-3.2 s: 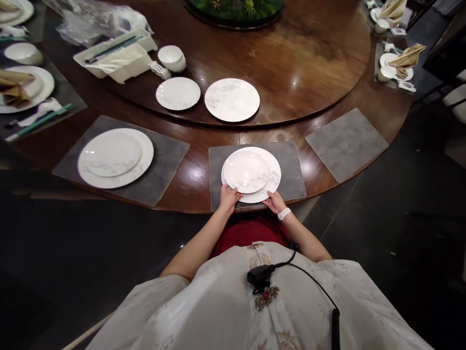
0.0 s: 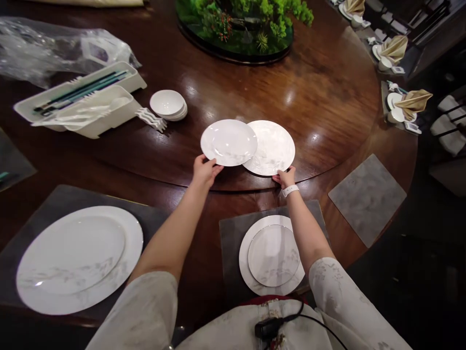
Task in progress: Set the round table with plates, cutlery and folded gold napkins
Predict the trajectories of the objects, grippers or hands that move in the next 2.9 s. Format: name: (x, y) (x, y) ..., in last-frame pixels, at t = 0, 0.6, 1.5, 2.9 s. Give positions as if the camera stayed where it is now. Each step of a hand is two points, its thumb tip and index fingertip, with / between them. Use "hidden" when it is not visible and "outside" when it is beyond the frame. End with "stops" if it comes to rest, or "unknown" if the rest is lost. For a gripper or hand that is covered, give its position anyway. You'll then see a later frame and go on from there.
small white patterned plate: (229, 142) (257, 153) (259, 159) (369, 196)
large white patterned plate: (268, 148) (262, 157) (259, 161) (373, 198)
left hand: (216, 160)/(209, 154) (245, 167)/(238, 162) (231, 152)/(230, 148) (344, 209)/(341, 205)
right hand: (277, 172)/(286, 166) (274, 180)/(281, 174) (274, 182)/(282, 176) (383, 203)/(380, 194)

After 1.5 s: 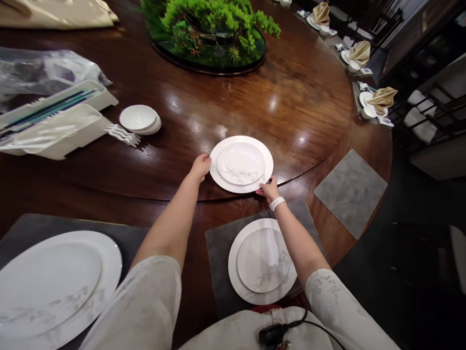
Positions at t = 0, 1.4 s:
small white patterned plate: (241, 163) (353, 189)
large white patterned plate: (241, 165) (356, 190)
left hand: (212, 159)/(212, 155) (331, 203)/(327, 200)
right hand: (259, 185)/(267, 178) (367, 194)/(363, 185)

